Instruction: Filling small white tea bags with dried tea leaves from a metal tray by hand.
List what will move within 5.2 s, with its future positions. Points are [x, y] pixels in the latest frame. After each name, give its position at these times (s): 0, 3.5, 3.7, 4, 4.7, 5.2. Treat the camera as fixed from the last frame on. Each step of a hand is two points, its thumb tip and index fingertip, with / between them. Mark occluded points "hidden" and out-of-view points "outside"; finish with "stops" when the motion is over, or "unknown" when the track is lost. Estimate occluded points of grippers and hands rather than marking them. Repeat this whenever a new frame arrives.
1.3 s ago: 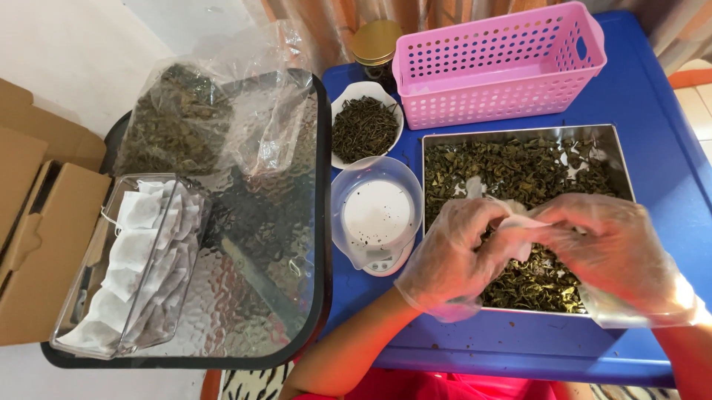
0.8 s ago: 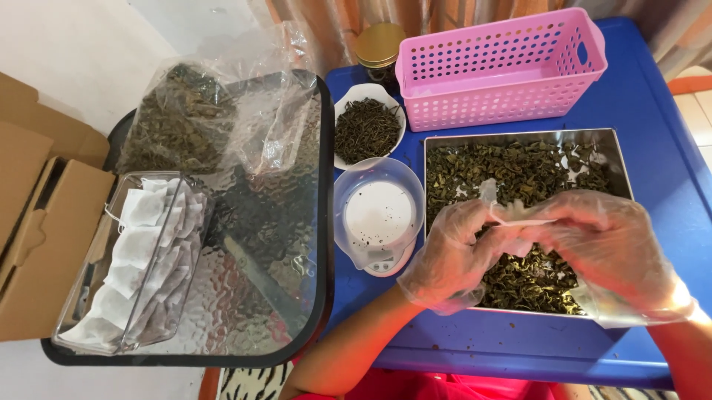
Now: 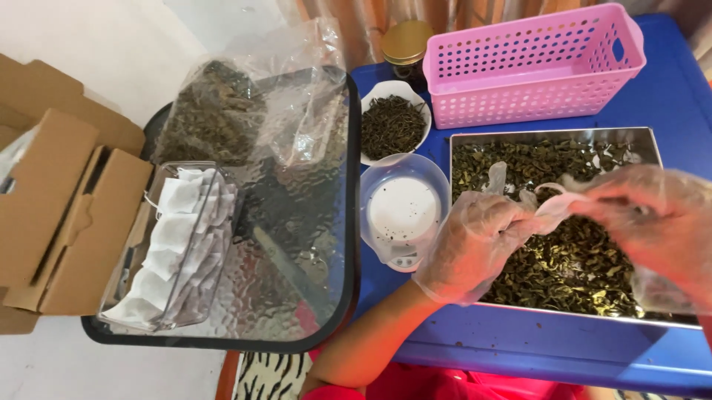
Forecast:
white tea bag: [553, 211] hidden [435, 188] [503, 202] [515, 208] [514, 203]
left hand: [537, 228]/[530, 218] [437, 192]/[392, 178] [438, 183]/[428, 156] [493, 184]/[499, 164] [479, 178]/[483, 184] [494, 190]/[500, 189]
right hand: [578, 209]/[576, 203] [511, 166]/[421, 153] [468, 180]/[456, 168] [522, 197]/[512, 148] [523, 191]/[518, 184] [529, 184]/[523, 177]

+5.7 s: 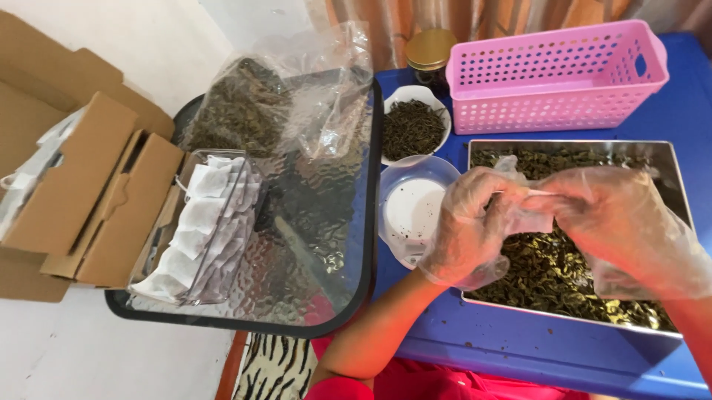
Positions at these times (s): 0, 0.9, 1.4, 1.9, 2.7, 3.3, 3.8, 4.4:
white tea bag: [531, 212] [465, 114] [180, 225] [182, 229] [185, 242] stops
white tea bag: hidden hidden hidden hidden hidden [530, 81] [575, 49] [519, 106]
left hand: [511, 193]/[520, 195] [427, 163]/[437, 154] [455, 183]/[422, 153] [485, 216]/[444, 168] [438, 159]/[436, 149] [438, 158]/[436, 149] [447, 163]/[446, 155] [469, 165]/[465, 148]
right hand: [541, 203]/[529, 193] [478, 133]/[483, 112] [191, 216]/[198, 218] [216, 200]/[185, 227] [548, 97]/[579, 86] [555, 63]/[525, 70] [605, 34]/[618, 33] [548, 99]/[543, 89]

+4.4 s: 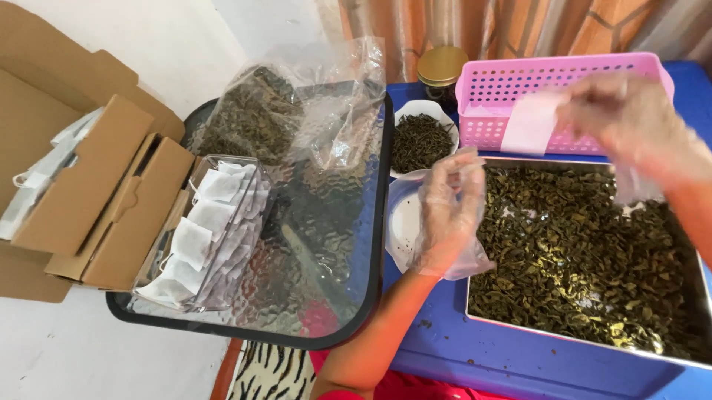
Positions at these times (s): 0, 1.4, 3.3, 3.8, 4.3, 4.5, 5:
white tea bag: [531, 122] [561, 208] [543, 208] [545, 210] [540, 208] [536, 204] [558, 224]
pink perforated plastic basket: [560, 104] [560, 104] [566, 105] [570, 98] [572, 104] stops
left hand: [481, 178]/[477, 161] [565, 233]/[566, 239] [536, 219]/[535, 225] [537, 220]/[533, 226] [530, 214]/[528, 223] [528, 212]/[524, 221] [550, 230]/[545, 233]
right hand: [560, 117]/[555, 107] [574, 246]/[571, 227] [619, 142]/[599, 120] [617, 129]/[584, 133] [615, 127]/[601, 112] [568, 195]/[563, 181] [570, 241]/[569, 226]

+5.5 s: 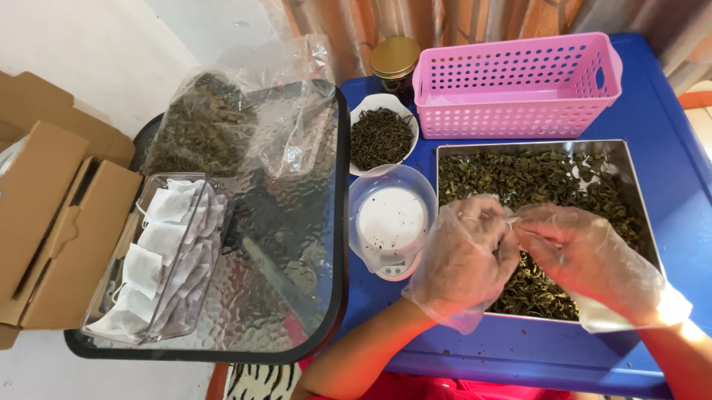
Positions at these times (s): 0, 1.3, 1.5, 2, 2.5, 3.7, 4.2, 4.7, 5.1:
white tea bag: [508, 221] [491, 208] [481, 205] [512, 232] [511, 233] [498, 220] [499, 223] [509, 235] [509, 233]
left hand: [512, 235]/[496, 245] [498, 211]/[495, 212] [489, 212]/[491, 207] [517, 235]/[506, 240] [515, 239]/[501, 230] [499, 231]/[494, 220] [500, 234]/[496, 222] [504, 243]/[505, 241] [507, 243]/[499, 247]
right hand: [523, 236]/[503, 226] [571, 223]/[558, 207] [556, 254]/[548, 227] [531, 250]/[523, 235] [541, 242]/[527, 231] [560, 241]/[534, 212] [546, 259]/[534, 241] [536, 240]/[533, 219] [532, 239]/[524, 216]

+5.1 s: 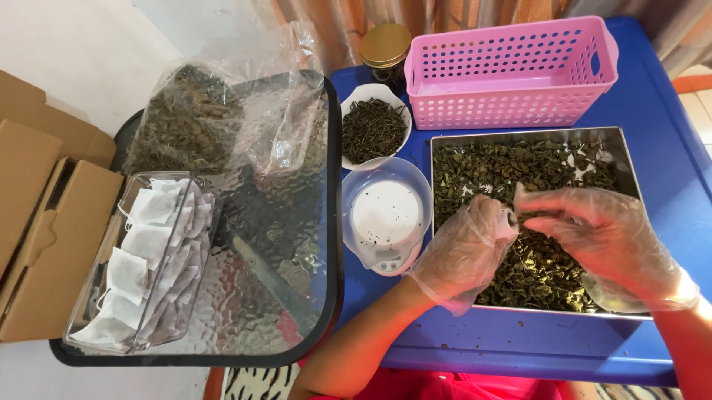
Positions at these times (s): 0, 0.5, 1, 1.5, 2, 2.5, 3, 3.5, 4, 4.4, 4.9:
white tea bag: [506, 223] [508, 224] [502, 222] [514, 209] [517, 214] [513, 217] [509, 222] [516, 219] [516, 213] [511, 215] [518, 219]
left hand: [504, 233]/[496, 237] [513, 235]/[503, 241] [514, 230]/[502, 228] [522, 233]/[519, 209] [519, 226]/[512, 209] [506, 219]/[500, 221] [493, 210]/[499, 221] [502, 215]/[508, 216] [512, 231]/[514, 200] [516, 231]/[501, 196] [523, 229]/[511, 211]
right hand: [530, 228]/[521, 205] [523, 230]/[514, 222] [524, 239]/[516, 216] [537, 222]/[535, 195] [543, 211]/[541, 198] [532, 219]/[526, 200] [530, 229]/[510, 225] [527, 246]/[510, 232] [526, 237]/[515, 217] [550, 229]/[533, 217] [543, 231]/[532, 221]

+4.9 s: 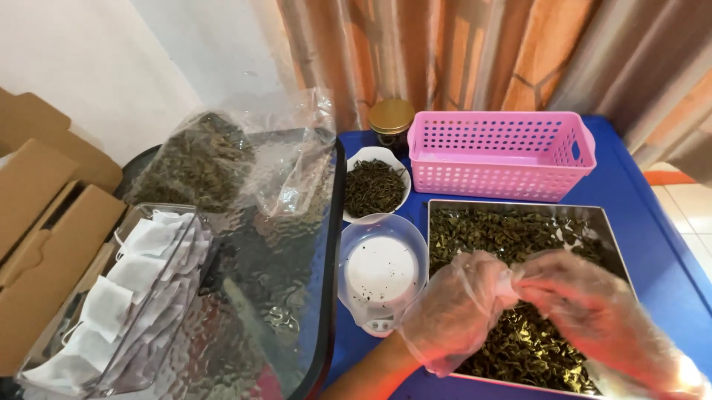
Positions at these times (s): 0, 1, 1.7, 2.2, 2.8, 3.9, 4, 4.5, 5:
white tea bag: [506, 287] [488, 276] [498, 287] [499, 293] [503, 300] [496, 285] [495, 285] [503, 285] [495, 280]
left hand: [511, 297]/[499, 278] [490, 293]/[483, 262] [489, 297]/[487, 285] [496, 302]/[495, 284] [497, 306]/[497, 286] [496, 299]/[490, 275] [494, 299]/[490, 275] [499, 298]/[492, 272] [487, 291]/[484, 269]
right hand: [531, 300]/[520, 289] [542, 296]/[539, 282] [526, 300]/[523, 279] [519, 292]/[513, 281] [528, 290]/[520, 258] [513, 312]/[511, 282] [507, 313]/[508, 284] [523, 290]/[522, 287] [507, 309]/[512, 274]

